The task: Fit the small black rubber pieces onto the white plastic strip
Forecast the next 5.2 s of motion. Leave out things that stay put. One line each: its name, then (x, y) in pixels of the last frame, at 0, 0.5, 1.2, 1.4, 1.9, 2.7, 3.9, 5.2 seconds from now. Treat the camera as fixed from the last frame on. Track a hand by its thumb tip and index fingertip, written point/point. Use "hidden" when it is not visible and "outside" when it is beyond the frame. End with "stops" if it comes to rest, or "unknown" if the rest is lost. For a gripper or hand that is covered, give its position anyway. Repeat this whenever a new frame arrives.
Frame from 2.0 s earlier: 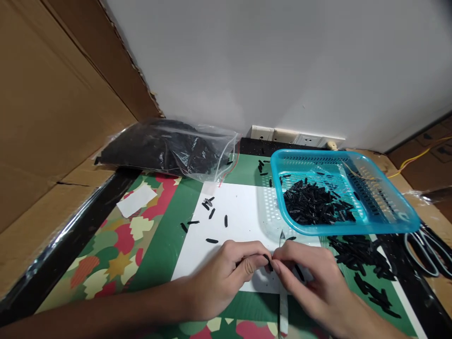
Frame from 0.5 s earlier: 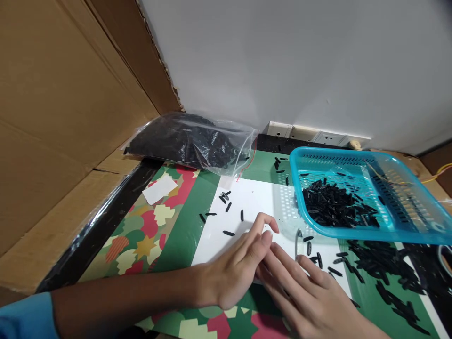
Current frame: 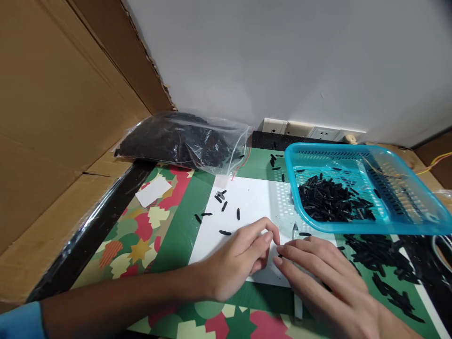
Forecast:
small black rubber piece: (280, 255) (286, 252) (285, 248) (286, 247) (286, 248) (285, 258) (282, 244) (300, 262)
left hand: (277, 231)/(279, 249) (284, 243)/(273, 267) (282, 244)/(273, 260) (281, 244)/(275, 258) (281, 243)/(275, 260) (285, 251)/(272, 270) (280, 236)/(262, 258) (279, 237)/(280, 265)
right hand: (309, 287)/(280, 268) (311, 268)/(292, 266) (300, 254)/(293, 254) (299, 255)/(293, 254) (299, 257)/(294, 256) (289, 256)/(282, 266) (294, 252)/(285, 253) (315, 267)/(314, 281)

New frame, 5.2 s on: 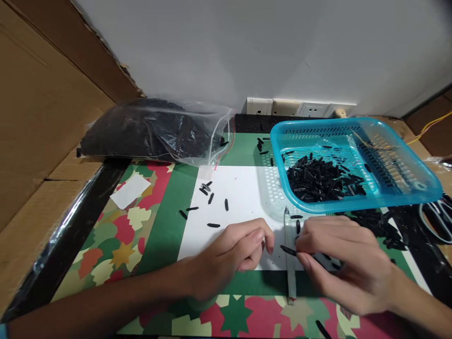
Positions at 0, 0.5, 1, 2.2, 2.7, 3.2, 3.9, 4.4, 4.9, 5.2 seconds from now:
small black rubber piece: hidden hidden hidden (272, 241) (272, 241) (271, 238) (273, 241) (272, 244) (273, 245) (297, 244)
left hand: (266, 228)/(269, 256) (248, 221)/(277, 223) (243, 214)/(275, 220) (272, 234)/(255, 256) (270, 231)/(255, 255) (268, 228)/(253, 255) (271, 235)/(255, 261) (273, 239)/(251, 263) (267, 232)/(261, 258) (261, 226)/(268, 253)
right hand: (303, 254)/(302, 269) (257, 315)/(242, 278) (251, 283)/(239, 270) (288, 242)/(276, 242) (285, 245)/(277, 245) (285, 244)/(276, 247) (284, 241)/(283, 254) (282, 244)/(287, 261) (293, 251)/(288, 262) (309, 258)/(302, 257)

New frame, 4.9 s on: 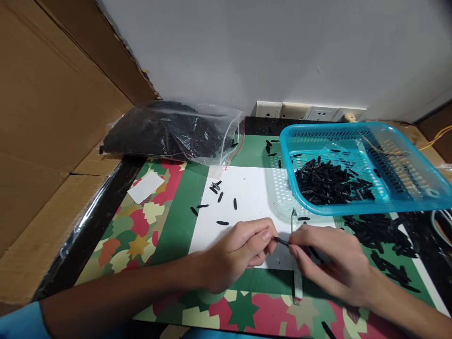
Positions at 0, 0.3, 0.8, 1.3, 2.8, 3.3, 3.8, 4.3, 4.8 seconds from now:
small black rubber piece: (282, 242) (305, 241) (292, 254) hidden hidden hidden hidden hidden hidden
left hand: (276, 229)/(269, 254) (270, 223)/(276, 249) (275, 231)/(276, 259) (256, 219)/(283, 217) (271, 218)/(256, 238) (279, 227)/(268, 249) (279, 230)/(272, 239) stops
right hand: (301, 248)/(296, 258) (317, 256)/(310, 254) (314, 264)/(299, 261) (286, 277)/(268, 267) (288, 252)/(270, 233) (292, 240)/(283, 239) (294, 235)/(289, 235) (296, 238)/(290, 236) (295, 240)/(290, 238)

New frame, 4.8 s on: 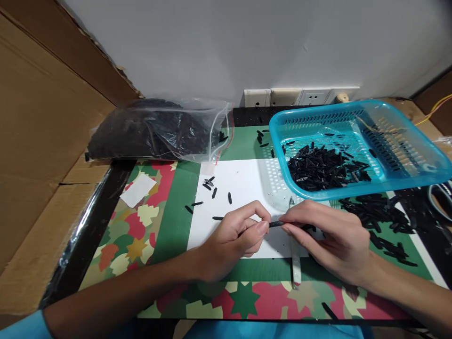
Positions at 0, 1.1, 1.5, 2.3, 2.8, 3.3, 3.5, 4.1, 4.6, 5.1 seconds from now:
small black rubber piece: (275, 224) (275, 225) (276, 225) (273, 229) (273, 231) (276, 236) (277, 230) (274, 228) stops
left hand: (271, 222)/(265, 232) (270, 220)/(266, 232) (271, 218)/(267, 231) (272, 220)/(261, 242) (272, 224)/(261, 245) (275, 230)/(265, 249) (273, 225)/(266, 243) (271, 221)/(261, 241) (270, 222)/(261, 242) (269, 222)/(267, 240)
right hand: (289, 230)/(282, 229) (287, 233)/(281, 230) (289, 232)/(279, 228) (282, 234)/(275, 240) (279, 236)/(275, 247) (285, 240)/(285, 258) (285, 235)/(280, 247) (281, 228)/(279, 240) (279, 233)/(273, 243) (282, 231)/(280, 247)

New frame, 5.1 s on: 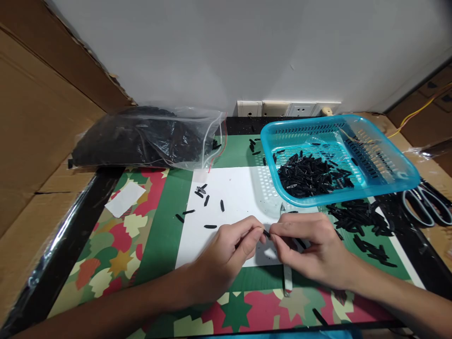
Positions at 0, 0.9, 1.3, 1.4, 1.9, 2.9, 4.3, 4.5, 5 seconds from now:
small black rubber piece: (266, 234) (263, 232) (262, 234) (264, 237) (270, 243) (260, 235) (262, 242) (261, 242) (257, 247)
left hand: (261, 229)/(260, 249) (258, 227)/(254, 248) (257, 231)/(258, 248) (259, 235)/(261, 250) (268, 249)/(268, 242) (260, 235)/(257, 238) (259, 241)/(267, 252) (256, 240)/(267, 251) (254, 244)/(266, 251)
right hand: (274, 238)/(272, 254) (270, 239)/(267, 251) (270, 243)/(266, 255) (272, 245)/(266, 257) (279, 245)/(276, 260) (273, 244)/(270, 257) (275, 253)/(282, 274) (271, 254)/(278, 269) (279, 244)/(278, 257)

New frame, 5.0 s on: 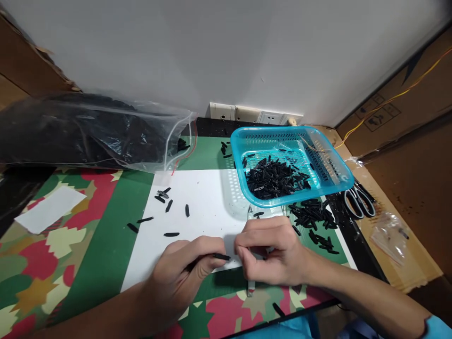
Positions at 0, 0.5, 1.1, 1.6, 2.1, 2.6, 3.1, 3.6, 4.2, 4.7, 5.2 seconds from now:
small black rubber piece: (220, 256) (222, 254) (223, 255) (230, 257) (233, 263) (226, 254) (228, 261) (229, 260) (233, 257) hidden hidden
left hand: (217, 253)/(228, 260) (222, 254)/(227, 262) (219, 252)/(228, 263) (226, 256)/(232, 268) (231, 267)/(239, 274) (227, 256)/(227, 266) (228, 262)/(230, 273) (227, 258)/(231, 273) (234, 259)/(236, 273) (208, 216)/(230, 225) (204, 224)/(237, 225)
right hand: (241, 250)/(240, 264) (233, 260)/(233, 272) (235, 265)/(235, 282) (243, 262)/(256, 276) (247, 247)/(247, 263) (242, 269)/(239, 264) (246, 259)/(242, 267) (241, 267)/(240, 278) (238, 269)/(244, 277) (270, 202)/(273, 184) (225, 303)/(209, 287)

